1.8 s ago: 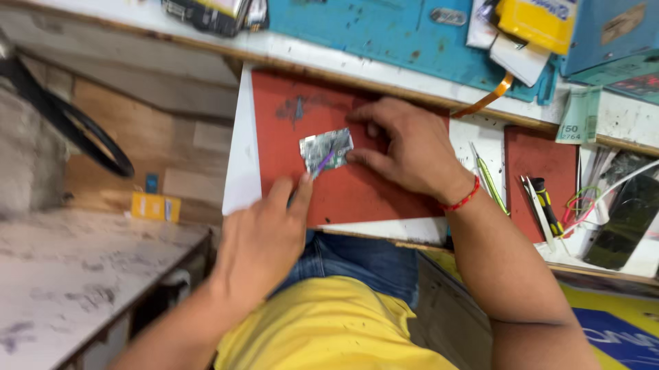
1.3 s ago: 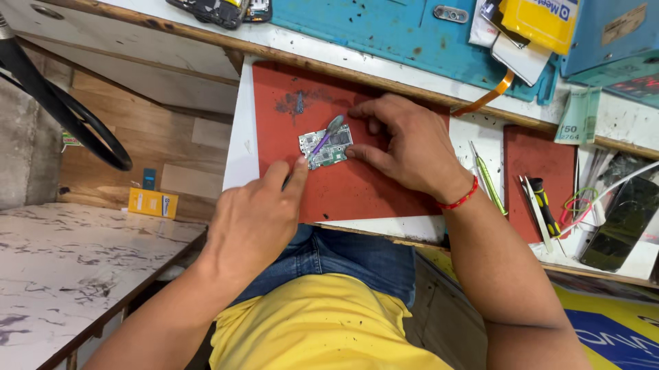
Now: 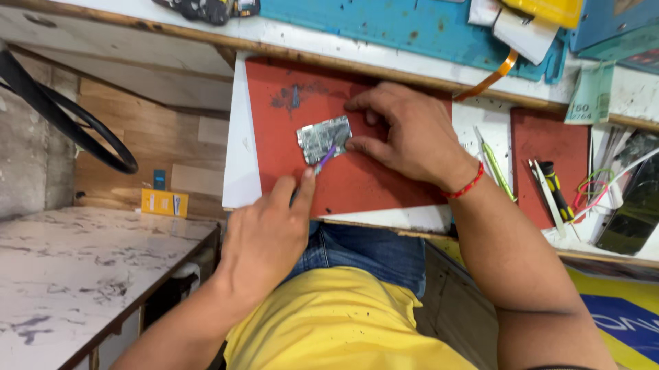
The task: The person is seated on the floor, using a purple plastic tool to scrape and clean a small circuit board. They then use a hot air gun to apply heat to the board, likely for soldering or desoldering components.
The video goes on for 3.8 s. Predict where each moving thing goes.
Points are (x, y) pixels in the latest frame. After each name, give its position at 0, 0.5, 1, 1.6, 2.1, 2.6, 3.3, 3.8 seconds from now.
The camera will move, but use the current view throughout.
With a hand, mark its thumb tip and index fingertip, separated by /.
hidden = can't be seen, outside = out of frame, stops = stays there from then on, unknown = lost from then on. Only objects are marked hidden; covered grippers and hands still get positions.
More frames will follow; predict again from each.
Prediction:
purple toothbrush: (325, 158) (302, 156) (344, 171) (370, 150) (335, 151) (326, 157) (338, 140) (334, 135)
left hand: (293, 205)/(307, 165) (295, 205)/(288, 177) (329, 216)/(335, 229) (321, 180)/(306, 140) (321, 176)/(303, 144) (322, 181)/(305, 147) (321, 174)/(304, 151) (323, 176)/(305, 152)
right hand: (352, 147)/(353, 106) (347, 150)/(350, 112) (343, 191)/(321, 184) (376, 174)/(362, 145) (365, 190)/(343, 152) (367, 205)/(336, 157) (374, 195)/(351, 148) (369, 185)/(345, 141)

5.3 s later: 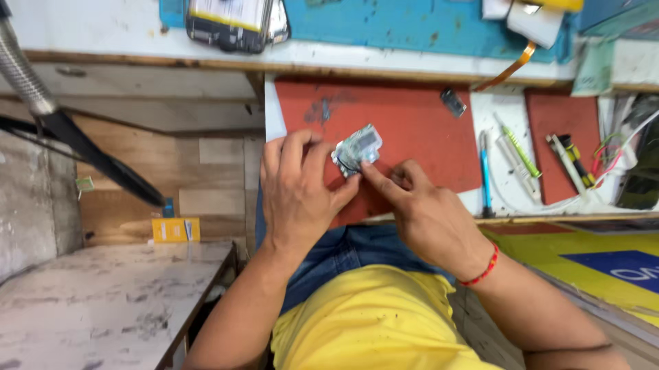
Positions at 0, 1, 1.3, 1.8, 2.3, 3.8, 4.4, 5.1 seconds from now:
purple toothbrush: (352, 164) (366, 131) (355, 146) (354, 161) (353, 170) (366, 150) (374, 137) (364, 133)
small green circuit board: (356, 150) (354, 156) (357, 152) (358, 153) (356, 154) (361, 167) (357, 151) (356, 157)
right hand: (403, 202)/(368, 163) (406, 176)/(380, 137) (401, 186)/(371, 148) (404, 195)/(367, 160) (403, 201)/(362, 165) (411, 191)/(380, 156) (419, 183)/(387, 145) (422, 175)/(380, 139)

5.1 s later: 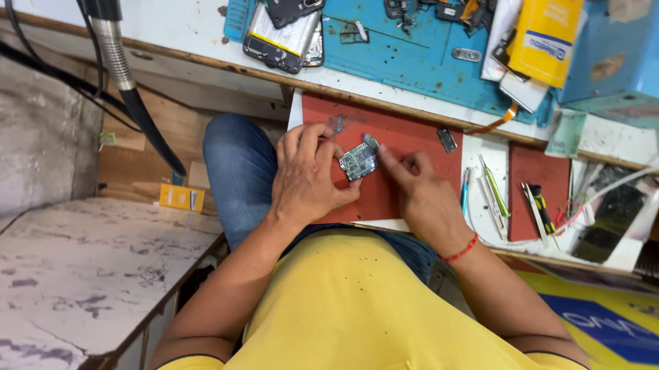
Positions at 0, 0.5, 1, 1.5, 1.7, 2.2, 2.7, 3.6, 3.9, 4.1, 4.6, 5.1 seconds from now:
purple toothbrush: (371, 143) (369, 154) (376, 146) (377, 144) (378, 149) (370, 145) (367, 149) (371, 149) (378, 139) (380, 143) (369, 157) (376, 157)
small green circuit board: (359, 160) (362, 161) (360, 163) (363, 156) (363, 156) (361, 157) (365, 160) (370, 157) (367, 157) (367, 154) stops
left hand: (353, 181)/(337, 157) (354, 180)/(341, 153) (352, 183)/(337, 161) (355, 178)/(340, 151) (355, 177)/(340, 151) (356, 184)/(339, 144) (355, 183)/(342, 149) (354, 179)/(347, 151) (353, 178)/(344, 154) (354, 176)/(343, 154) (357, 179)/(346, 150) (357, 179)/(347, 150)
right hand: (410, 187)/(382, 150) (413, 188)/(380, 159) (416, 186)/(389, 152) (407, 190)/(388, 154) (405, 193)/(388, 155) (405, 194)/(384, 158) (403, 186)/(380, 152) (406, 191)/(381, 153) (408, 187)/(389, 148) (410, 191)/(389, 152) (406, 200)/(382, 165) (407, 198)/(385, 160)

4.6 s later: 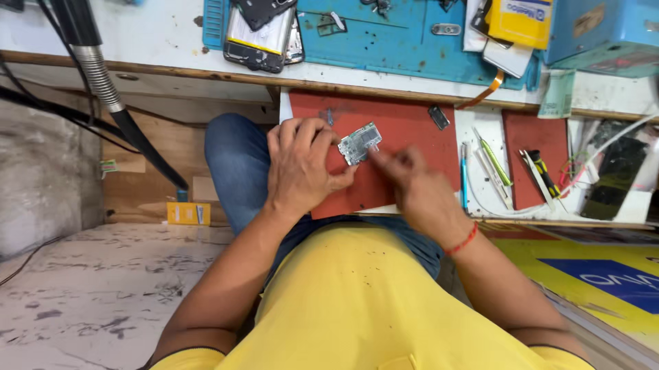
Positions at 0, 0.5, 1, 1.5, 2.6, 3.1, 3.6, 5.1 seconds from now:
purple toothbrush: (360, 149) (367, 148) (363, 143) (365, 146) (358, 151) (369, 140) (363, 163) (353, 147)
left hand: (352, 172)/(336, 145) (352, 172)/(337, 145) (350, 172)/(336, 144) (349, 170)/(335, 142) (348, 173)/(333, 146) (350, 172)/(334, 145) (352, 169)/(335, 131) (358, 175)/(335, 145)
right hand: (403, 186)/(374, 155) (404, 184)/(377, 149) (399, 181)/(375, 147) (405, 177)/(377, 147) (398, 187)/(371, 151) (408, 178)/(383, 143) (407, 200)/(376, 163) (390, 184)/(365, 151)

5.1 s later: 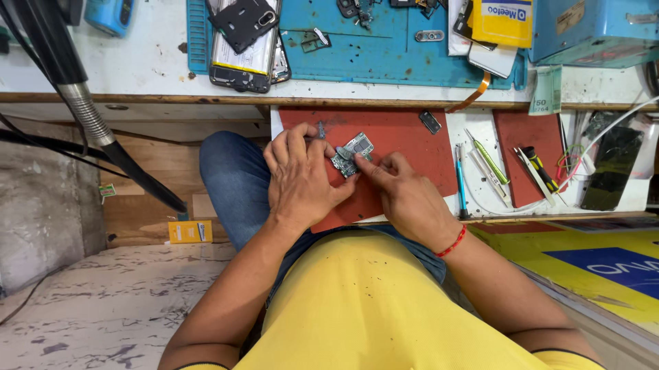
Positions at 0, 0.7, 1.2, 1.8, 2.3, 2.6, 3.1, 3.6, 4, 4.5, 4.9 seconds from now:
purple toothbrush: (346, 153) (349, 156) (363, 141) (354, 149) (357, 148) (347, 137) (347, 161) (346, 151) (357, 147) (349, 143) (362, 131)
right hand: (386, 187)/(358, 157) (390, 188)/(362, 157) (401, 177)/(375, 143) (397, 183)/(369, 149) (400, 182)/(373, 153) (393, 179)/(363, 146) (389, 191)/(357, 164) (392, 182)/(357, 149) (396, 182)/(368, 151) (394, 181)/(365, 148) (396, 170)/(373, 139)

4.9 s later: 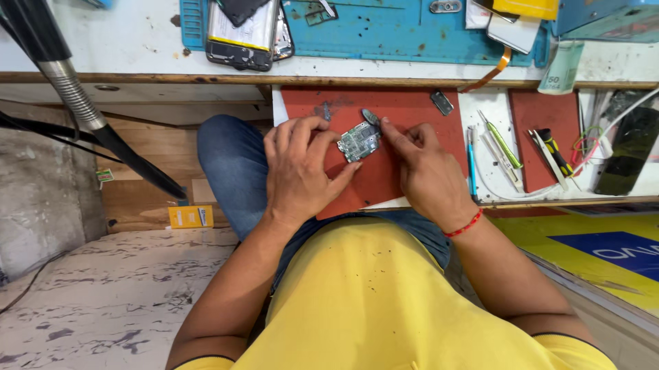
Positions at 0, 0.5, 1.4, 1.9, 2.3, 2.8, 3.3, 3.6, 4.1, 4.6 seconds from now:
purple toothbrush: (371, 118) (360, 127) (373, 122) (365, 128) (371, 126) (365, 133) (373, 135) (373, 134) (374, 132) (371, 129)
right hand: (406, 160)/(383, 127) (405, 168)/(376, 133) (411, 165)/(387, 129) (408, 170)/(378, 137) (410, 166)/(384, 131) (407, 171)/(378, 136) (413, 172)/(385, 136) (414, 175)/(384, 139) (413, 174)/(386, 138) (401, 174)/(382, 137)

